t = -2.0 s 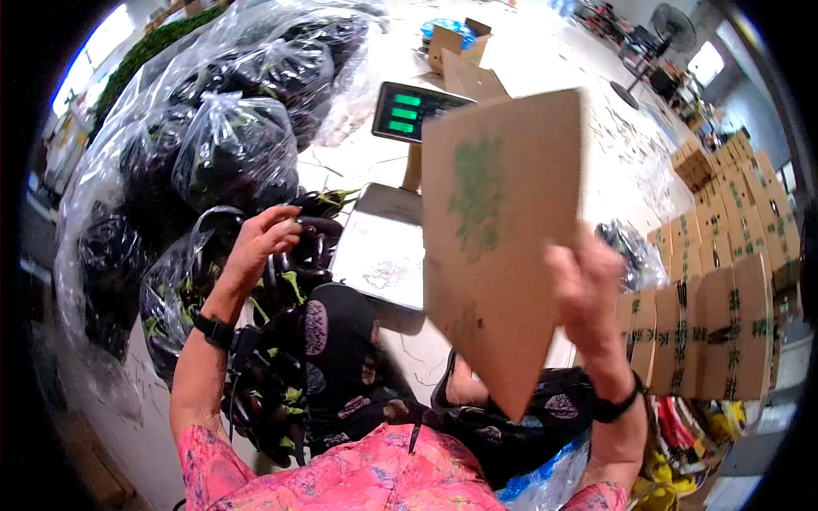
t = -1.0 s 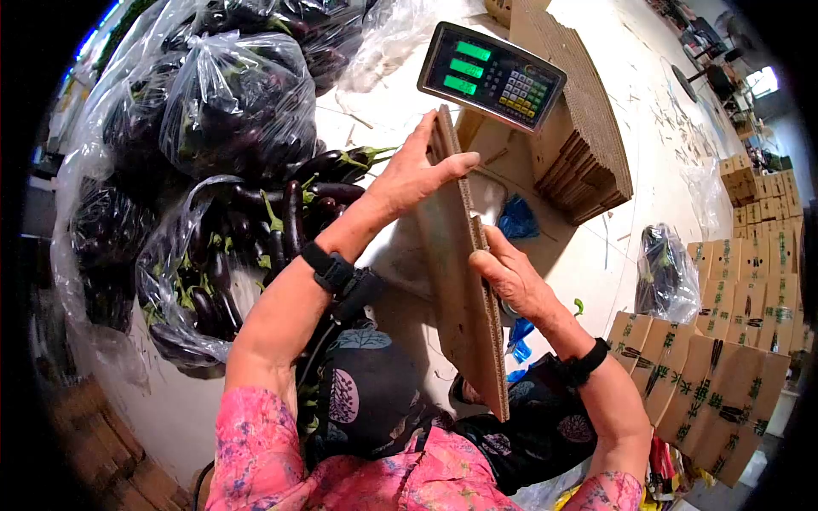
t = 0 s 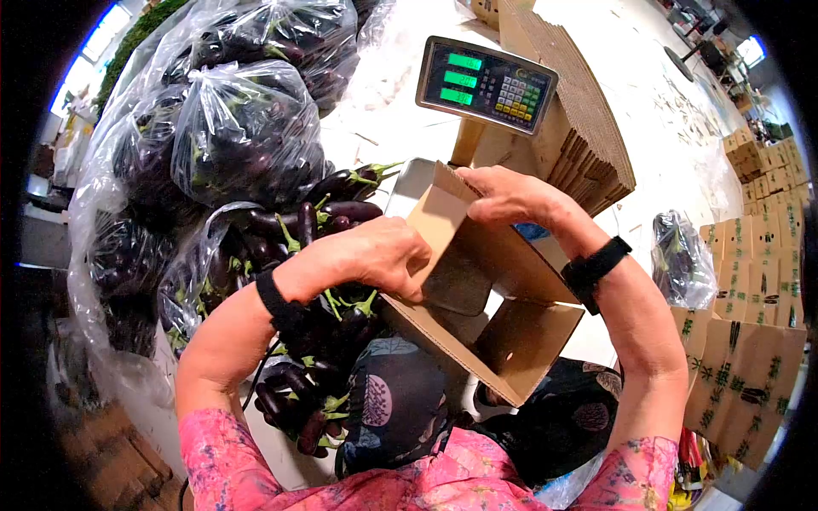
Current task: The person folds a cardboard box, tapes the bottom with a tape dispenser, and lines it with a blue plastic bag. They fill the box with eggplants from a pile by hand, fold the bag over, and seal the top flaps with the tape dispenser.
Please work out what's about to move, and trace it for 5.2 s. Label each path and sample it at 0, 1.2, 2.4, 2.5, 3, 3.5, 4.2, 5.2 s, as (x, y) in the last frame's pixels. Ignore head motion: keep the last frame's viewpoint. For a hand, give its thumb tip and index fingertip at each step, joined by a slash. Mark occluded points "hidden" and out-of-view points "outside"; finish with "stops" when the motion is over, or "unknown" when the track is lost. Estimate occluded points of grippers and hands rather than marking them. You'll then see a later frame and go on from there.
brown cardboard box: (483, 284) (488, 262) (455, 271) (452, 271) (446, 274) (452, 256) (437, 270) (441, 280)
blue plastic bag: (530, 231) (530, 231) (530, 231) (530, 231) (530, 231) (530, 231) (527, 292) (579, 362)
left hand: (412, 286)/(402, 269) (429, 190)/(406, 166) (416, 174)/(431, 183) (433, 188)/(437, 199) (433, 201)/(429, 192) (408, 193)/(408, 187) (412, 186)/(405, 188) (416, 187)/(412, 190)
right hand: (473, 206)/(458, 185) (467, 263)/(451, 241) (494, 318)/(504, 276) (501, 313)/(514, 272) (491, 292)/(518, 254) (508, 243)/(523, 211) (547, 313)/(549, 316) (539, 290)/(551, 279)

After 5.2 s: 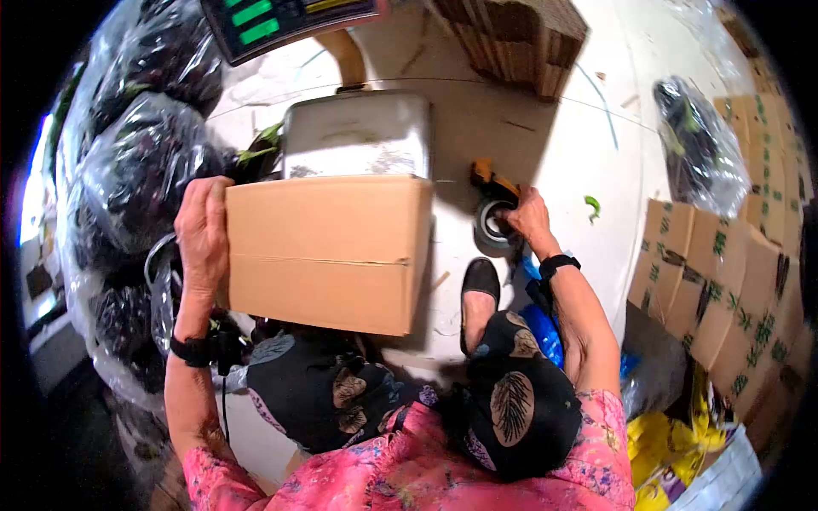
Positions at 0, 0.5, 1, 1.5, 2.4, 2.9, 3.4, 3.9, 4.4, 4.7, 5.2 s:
brown cardboard box: (326, 255) (326, 254) (328, 272) (327, 274) (308, 267) (223, 285) stops
yellow tape dispenser: (496, 211) (567, 206) (524, 238) (520, 265) (222, 293) (204, 311) (235, 282) (205, 305) (269, 298) (335, 265) (330, 306)
left hand: (215, 187)/(223, 186) (220, 190)/(225, 185) (233, 198)/(237, 190) (233, 200)/(239, 196) (235, 193)/(239, 196) (182, 274)/(201, 270) (247, 310)/(244, 259) (236, 309)/(203, 285) (209, 256)/(241, 249) (224, 290)/(239, 262) (253, 335)/(240, 309)
right hand: (504, 208)/(519, 189) (568, 219)/(571, 187) (530, 268)/(564, 172) (509, 284)/(565, 221) (275, 324)/(249, 250) (299, 323)/(259, 240) (330, 309)/(342, 208) (293, 338)/(286, 241) (310, 338)/(324, 266) (376, 323)/(396, 235) (439, 335)/(435, 282)

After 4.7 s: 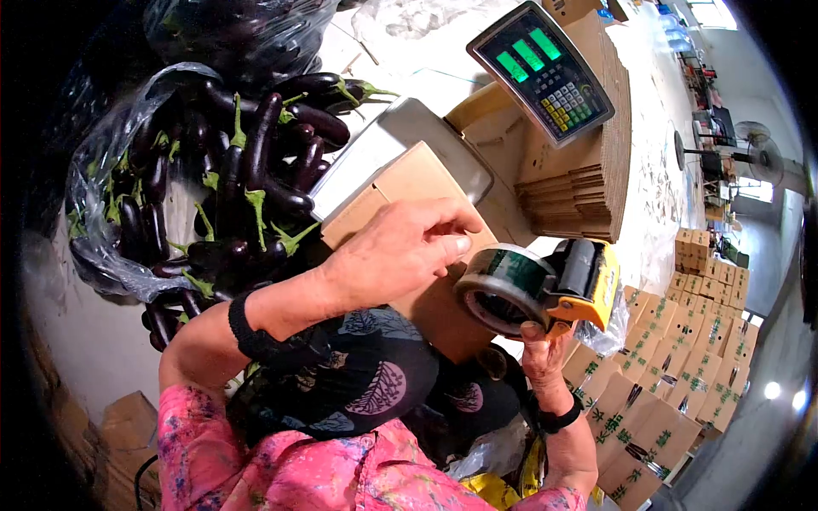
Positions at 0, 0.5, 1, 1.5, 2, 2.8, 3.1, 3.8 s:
yellow tape dispenser: (539, 289) (553, 311) (544, 315) (530, 335) (520, 333) (509, 315) (505, 316) (493, 299)
left hand: (468, 249)/(475, 235) (483, 302)/(497, 279) (476, 309)/(492, 294) (474, 312)/(474, 306) (488, 286)/(473, 291) (468, 276)/(463, 271) (469, 277)/(461, 269) (466, 261)/(458, 259)
right hand: (513, 326)/(543, 287) (504, 347)/(517, 316) (485, 347)/(497, 321) (484, 334)/(508, 302) (480, 337)/(507, 301) (476, 328)/(519, 282) (471, 331)/(516, 281) (466, 331)/(517, 277)

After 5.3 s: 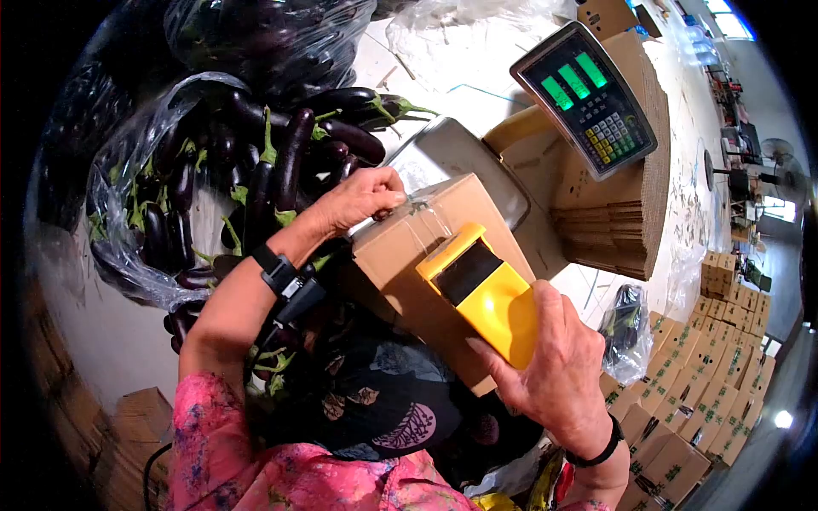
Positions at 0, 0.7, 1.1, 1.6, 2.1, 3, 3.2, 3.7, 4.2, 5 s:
brown cardboard box: (437, 275) (437, 275) (435, 278) (468, 298) (487, 309) (490, 312) (497, 314) (516, 290) (530, 288) (543, 291)
yellow tape dispenser: (486, 294) (482, 292) (481, 293) (551, 368) (532, 380) (497, 347) (508, 331) (523, 337) (541, 337) (541, 337)
left hand: (405, 198)/(399, 200) (472, 166)/(480, 157) (492, 172)/(486, 151) (456, 192)/(476, 179) (489, 187)/(485, 166) (489, 182)/(484, 165) (491, 186)/(492, 167) (492, 170)/(468, 170) (494, 173)/(467, 176) (398, 155)/(396, 152)
right hand: (482, 342)/(533, 294) (482, 340)/(528, 293) (486, 344)/(534, 288) (550, 407)/(588, 377) (536, 406)/(566, 387) (501, 378)/(524, 365) (522, 340)/(522, 338) (535, 335)/(535, 333) (577, 277)/(570, 250) (634, 331)/(633, 306)

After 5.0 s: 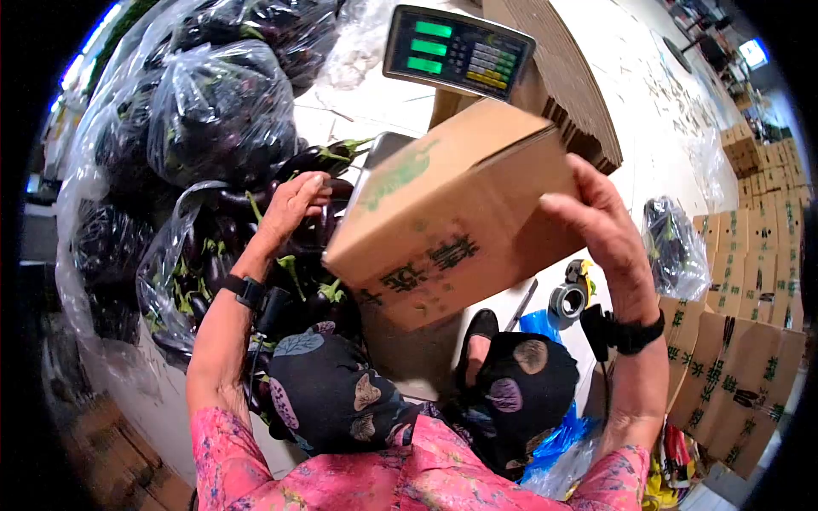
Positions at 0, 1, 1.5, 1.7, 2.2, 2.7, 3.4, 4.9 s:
brown cardboard box: (454, 215) (413, 246) (424, 257) (404, 246) stops
left hand: (318, 178)/(327, 178) (343, 230)/(350, 227) (353, 231)/(358, 240) (328, 229)/(334, 222) (287, 256)/(280, 243) (310, 217)/(302, 194) (300, 221)/(288, 198) (290, 257)/(260, 226)
right hand: (545, 194)/(533, 173) (484, 216)/(465, 229) (474, 222)/(477, 247) (545, 214)/(552, 215) (569, 370)/(574, 376) (543, 356)/(549, 365) (527, 333)/(533, 340) (510, 316)/(514, 318)

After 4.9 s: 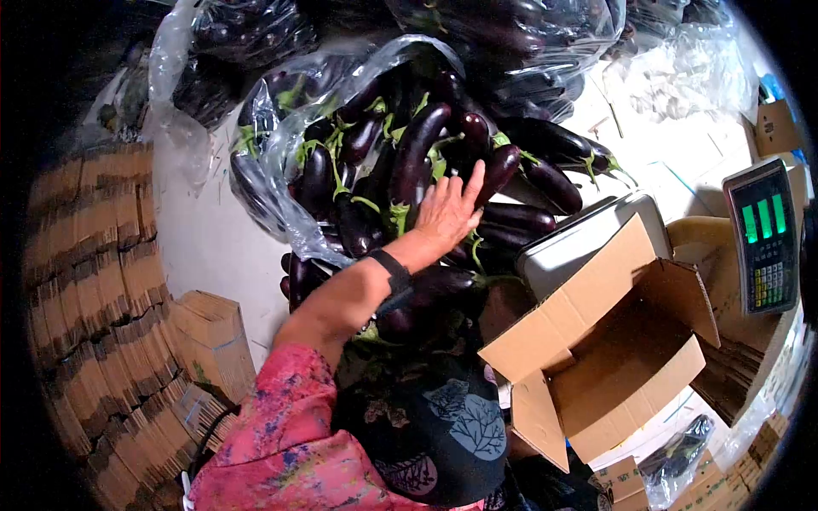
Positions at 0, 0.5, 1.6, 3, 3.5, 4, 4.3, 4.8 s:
blue plastic bag: hidden hidden (551, 481) hidden hidden hidden hidden outside
left hand: (476, 215)/(480, 162) (418, 239)/(424, 222) (533, 268)/(535, 238) outside unknown
right hand: (578, 426)/(576, 426) (567, 445)/(565, 444) (555, 463)/(560, 469) outside (638, 496)/(695, 468) (595, 359)/(602, 350) (622, 385)/(626, 363) outside

